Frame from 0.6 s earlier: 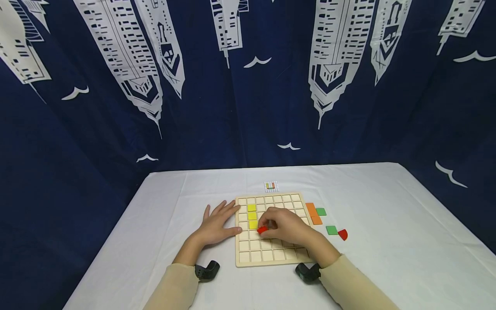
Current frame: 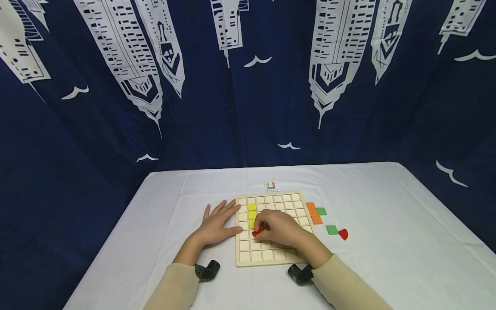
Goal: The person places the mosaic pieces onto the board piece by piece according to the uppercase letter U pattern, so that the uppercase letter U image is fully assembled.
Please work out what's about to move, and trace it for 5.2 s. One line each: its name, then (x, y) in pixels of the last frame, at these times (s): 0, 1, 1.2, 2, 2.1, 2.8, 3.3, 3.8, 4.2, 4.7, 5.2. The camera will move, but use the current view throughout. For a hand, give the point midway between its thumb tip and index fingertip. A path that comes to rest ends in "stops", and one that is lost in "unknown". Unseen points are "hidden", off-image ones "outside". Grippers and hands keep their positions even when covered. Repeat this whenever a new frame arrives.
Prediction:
right hand: (261, 237) (260, 236) (259, 236) (262, 235) (262, 235) (279, 219) (298, 207) (314, 205) (320, 207) (323, 211) (324, 211)

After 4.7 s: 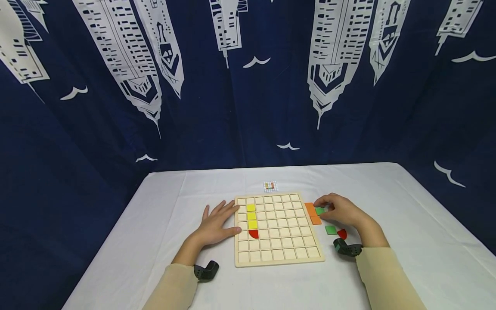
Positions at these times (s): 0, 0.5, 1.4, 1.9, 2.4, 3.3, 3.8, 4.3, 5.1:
green square tile: (320, 211) (320, 211) (319, 209) (311, 208) (299, 211) (283, 219) (272, 226) (266, 232) (264, 233)
right hand: (322, 211) (323, 212) (322, 209) (314, 209) (302, 212) (286, 220) (276, 228) (270, 234) (268, 236)

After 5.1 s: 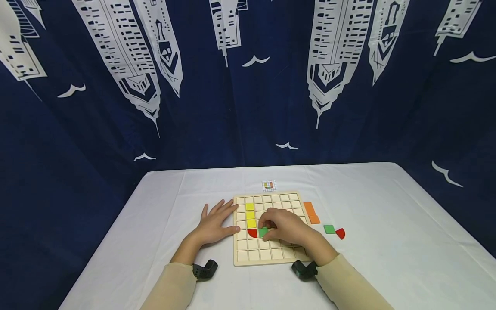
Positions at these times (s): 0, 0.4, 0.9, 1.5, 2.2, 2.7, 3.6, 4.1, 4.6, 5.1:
green square tile: (329, 229) (329, 229) (329, 229) (329, 229) (329, 229) (329, 229) (330, 228) (327, 226) (317, 223) (301, 220)
right hand: (267, 235) (266, 234) (267, 232) (280, 225) (310, 222) (324, 226) (330, 229) (328, 227) (319, 225) (306, 222)

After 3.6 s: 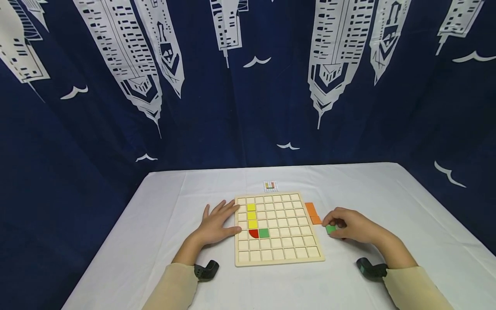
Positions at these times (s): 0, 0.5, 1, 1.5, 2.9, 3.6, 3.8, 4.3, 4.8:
green square tile: (331, 229) (328, 227) (318, 224) (302, 220) (274, 231) stops
right hand: (332, 229) (329, 228) (320, 226) (307, 222) (278, 233) (278, 234) (279, 232) (287, 224) (306, 219)

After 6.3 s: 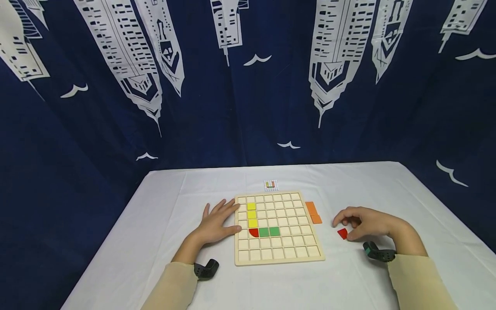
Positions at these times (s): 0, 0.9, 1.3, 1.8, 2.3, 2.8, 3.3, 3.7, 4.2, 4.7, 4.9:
red quarter-circle tile: (343, 233) (335, 230) (328, 227) (315, 219) (304, 220) (293, 227) (287, 228) stops
right hand: (345, 232) (340, 230) (331, 227) (319, 221) (306, 223) (296, 228) (290, 230) (289, 231) (290, 230) (293, 224) (295, 218)

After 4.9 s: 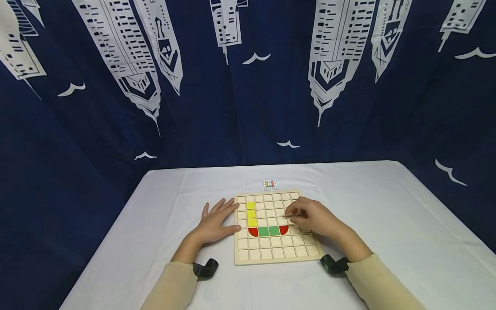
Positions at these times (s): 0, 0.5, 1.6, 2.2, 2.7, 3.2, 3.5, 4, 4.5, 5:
orange square tile: hidden hidden (310, 204) (309, 203) (302, 204) (290, 210) (285, 215) (283, 220) stops
right hand: (294, 218) (307, 206) (314, 204) (315, 203) (307, 204) (295, 210) (290, 216) (287, 220) (288, 220) (290, 216)

